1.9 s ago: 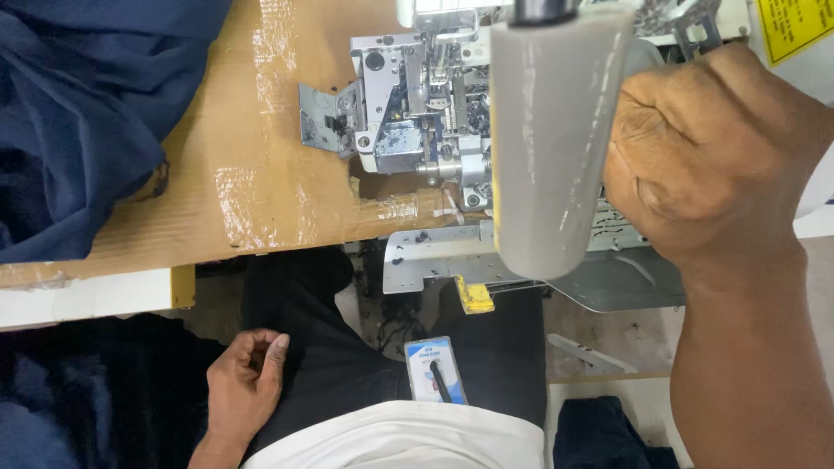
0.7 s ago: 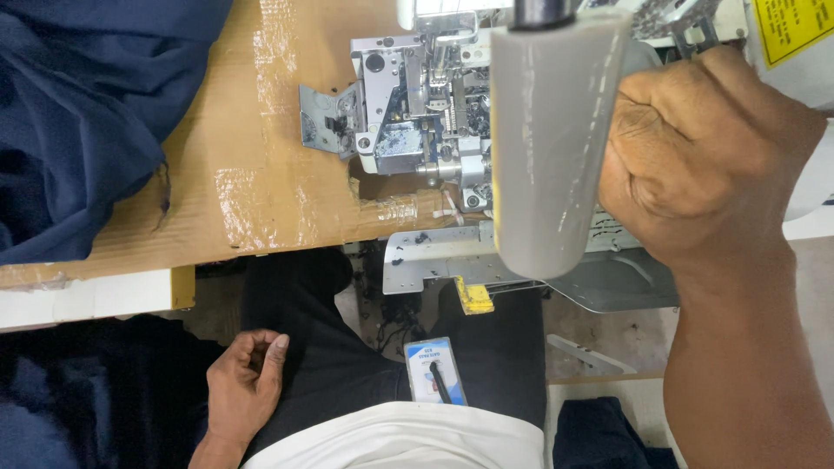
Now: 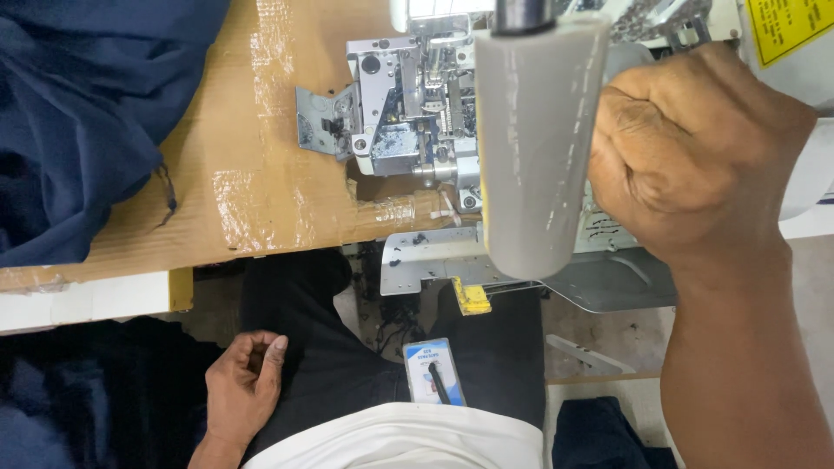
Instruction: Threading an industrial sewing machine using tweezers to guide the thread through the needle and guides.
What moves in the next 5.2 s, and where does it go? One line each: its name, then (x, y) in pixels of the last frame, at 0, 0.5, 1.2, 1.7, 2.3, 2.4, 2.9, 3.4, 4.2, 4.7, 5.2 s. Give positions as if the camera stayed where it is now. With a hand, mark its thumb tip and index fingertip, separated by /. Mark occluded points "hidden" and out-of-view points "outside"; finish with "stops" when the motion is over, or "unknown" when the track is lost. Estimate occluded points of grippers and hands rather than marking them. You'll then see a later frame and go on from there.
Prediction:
right hand: (661, 89)/(638, 144) (672, 98)/(661, 172) (647, 84)/(659, 174) (638, 102)/(655, 166) (634, 88)/(654, 162) (643, 95)/(663, 167) (651, 96)/(656, 169) (666, 108)/(659, 162) (623, 79)/(646, 150) (641, 91)/(657, 169) (629, 81)/(643, 146)

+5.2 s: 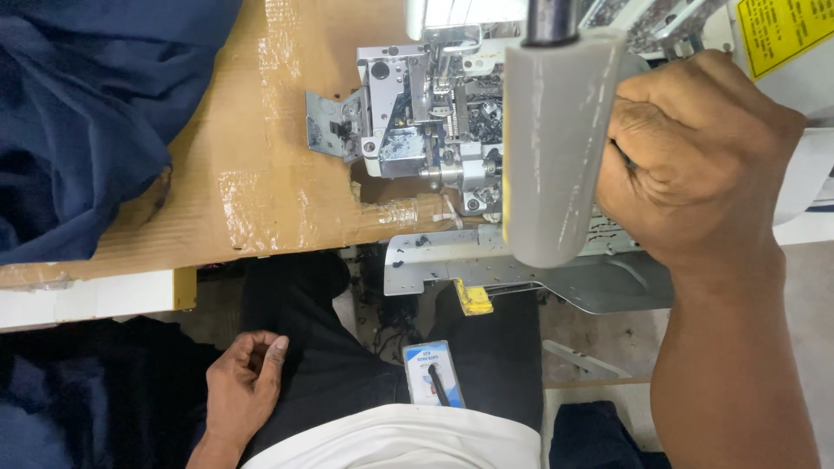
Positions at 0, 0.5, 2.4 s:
metal tweezers: (625, 159) hidden (480, 160)
right hand: (627, 89)/(640, 152) (649, 106)/(635, 149) (516, 109)/(498, 98)

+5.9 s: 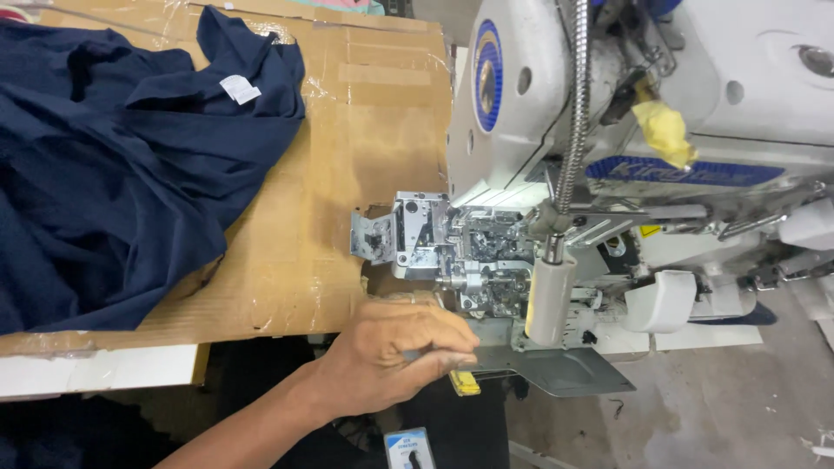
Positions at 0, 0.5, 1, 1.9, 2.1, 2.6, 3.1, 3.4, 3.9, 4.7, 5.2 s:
metal tweezers: hidden hidden hidden (473, 350) (469, 349) (490, 354) (498, 364) (500, 363) (549, 285) (504, 240) (502, 242)
left hand: (470, 357)/(470, 354) (467, 333)/(467, 332) (456, 327)/(448, 281) (424, 326)/(415, 307) (427, 331)/(422, 313) (443, 352)/(450, 315) (459, 359)/(468, 349) (467, 353)/(470, 354) (474, 350)/(478, 304) (387, 259)/(384, 240) (414, 236)/(423, 234)

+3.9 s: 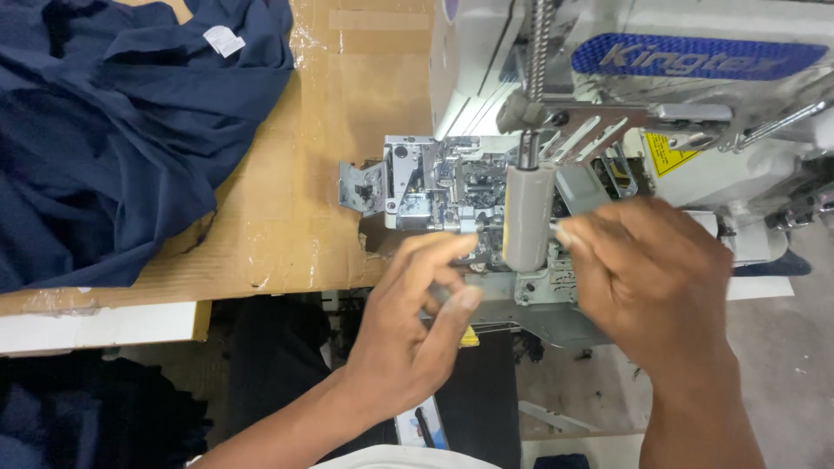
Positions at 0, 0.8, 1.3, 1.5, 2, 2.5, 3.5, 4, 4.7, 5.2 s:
metal tweezers: (554, 228) (507, 187) (505, 189) (507, 188) (523, 192) (599, 228) (529, 215) (485, 191) (506, 186) (497, 181)
left hand: (472, 295)/(477, 250) (379, 206)/(376, 186) (411, 186)/(420, 183) (390, 173)/(406, 197) (390, 185)/(401, 181) (174, 137)/(183, 143) (226, 208)/(209, 193) (278, 200)/(261, 187) (396, 187)/(409, 197) (396, 179)/(409, 180)
right hand: (572, 220)/(562, 230) (482, 186)/(483, 196) (475, 184)/(470, 187) (472, 181)/(472, 188) (587, 197)/(599, 199) (589, 222)/(586, 218) (595, 216)/(620, 278) (511, 184)/(505, 196) (473, 181)/(472, 190) (521, 183)/(527, 199)

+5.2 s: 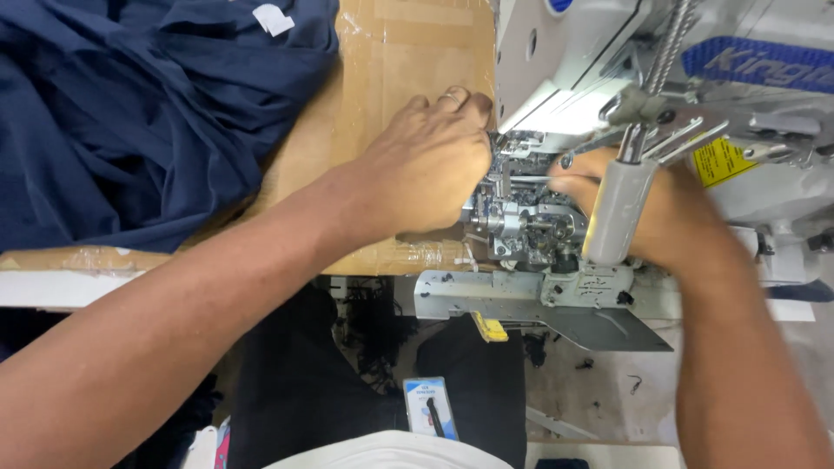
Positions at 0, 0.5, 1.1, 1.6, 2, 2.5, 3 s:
metal tweezers: (534, 180) (639, 237) (544, 210) (557, 212) (555, 193) (538, 187) (551, 184)
left hand: (437, 169)/(448, 171) (210, 94)/(217, 103) (235, 171)/(218, 166) (247, 184)/(231, 174) (268, 187)/(252, 174) (307, 190)/(291, 179) (434, 177)/(441, 173)
right hand: (560, 183)/(562, 200) (624, 231)/(625, 224) (563, 204)/(620, 259) (583, 197)/(623, 256) (578, 191)/(608, 215) (576, 182)/(592, 220) (515, 176)/(510, 185)

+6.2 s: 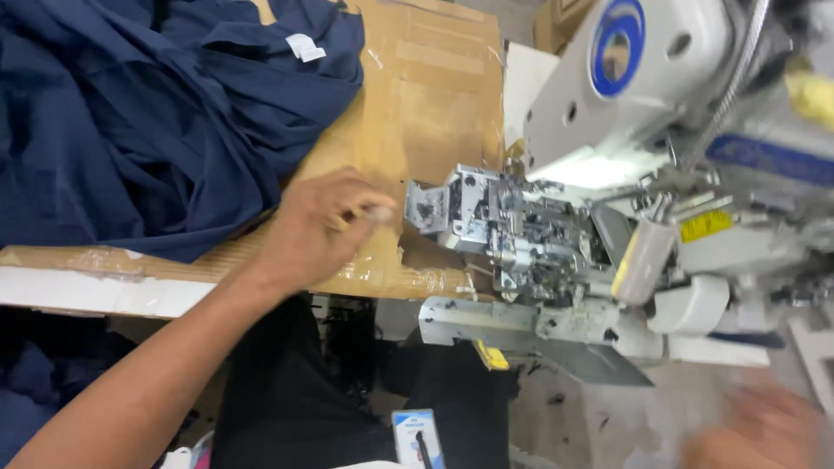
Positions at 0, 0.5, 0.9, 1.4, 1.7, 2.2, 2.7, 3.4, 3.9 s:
metal tweezers: hidden (548, 229) (557, 264) (577, 415) (532, 330) (466, 335) (460, 382) (529, 292) (536, 292)
left hand: (386, 215)/(398, 209) (347, 219)/(353, 218) (349, 219)/(355, 218) (323, 238)/(329, 249) (408, 401)/(418, 417) (390, 361)/(379, 373) (364, 336)/(389, 310) (415, 325)/(417, 308) (409, 286)/(411, 294)

